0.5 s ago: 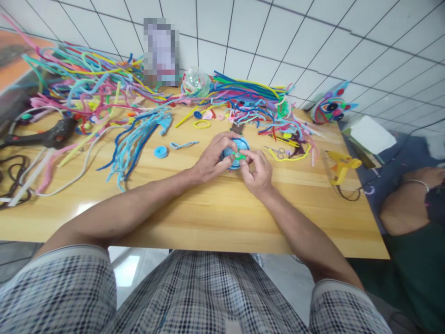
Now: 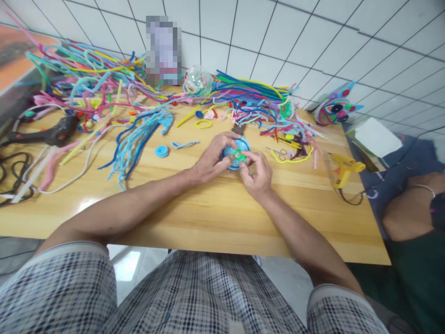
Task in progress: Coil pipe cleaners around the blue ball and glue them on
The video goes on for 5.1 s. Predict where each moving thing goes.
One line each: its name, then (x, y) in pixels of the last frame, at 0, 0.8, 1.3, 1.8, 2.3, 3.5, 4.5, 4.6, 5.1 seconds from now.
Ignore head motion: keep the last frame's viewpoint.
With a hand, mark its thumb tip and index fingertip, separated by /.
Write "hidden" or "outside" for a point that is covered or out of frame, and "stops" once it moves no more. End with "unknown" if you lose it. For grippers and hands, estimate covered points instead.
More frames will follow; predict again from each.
left hand: (237, 157)/(237, 149) (238, 162)/(240, 155) (238, 163)/(241, 158) (238, 162)/(241, 155) (235, 161)/(236, 151) (235, 159)/(235, 151) (236, 161)/(238, 145) stops
right hand: (241, 163)/(238, 153) (246, 163)/(245, 157) (246, 163)/(246, 160) (246, 163)/(243, 157) (244, 161)/(240, 154) stops

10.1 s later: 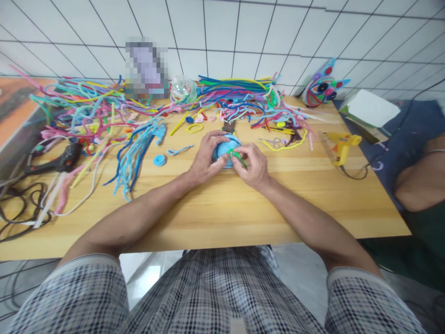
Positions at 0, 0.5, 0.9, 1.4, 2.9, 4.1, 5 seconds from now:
right hand: (233, 157)/(232, 153) (233, 157)/(231, 154) (233, 157)/(231, 154) (234, 157)/(230, 154) (231, 155)/(233, 138) (227, 164)/(229, 142) (226, 163)/(231, 140)

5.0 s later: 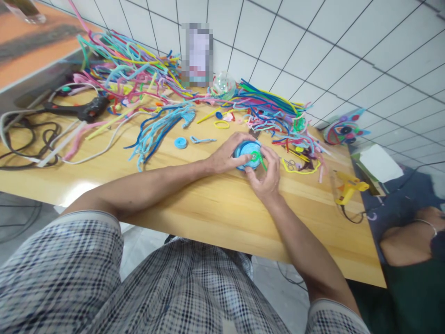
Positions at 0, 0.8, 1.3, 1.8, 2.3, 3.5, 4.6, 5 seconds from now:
right hand: (246, 167)/(259, 148) (244, 167)/(259, 148) (244, 167)/(259, 148) (245, 167)/(259, 148) (243, 168)/(258, 148) (245, 166)/(249, 150) (246, 168)/(252, 153) (254, 165)/(254, 158)

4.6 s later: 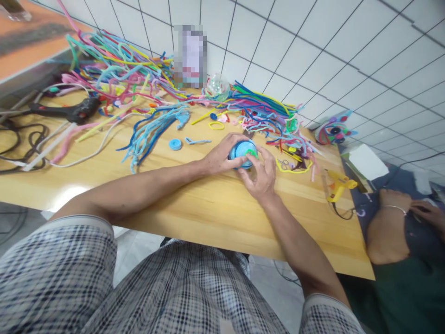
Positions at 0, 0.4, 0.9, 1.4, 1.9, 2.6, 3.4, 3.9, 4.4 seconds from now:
right hand: (240, 168)/(246, 154) (249, 166)/(249, 159) (246, 167)/(245, 160) (247, 165)/(247, 156) (249, 166)/(253, 152) (250, 164)/(249, 156) stops

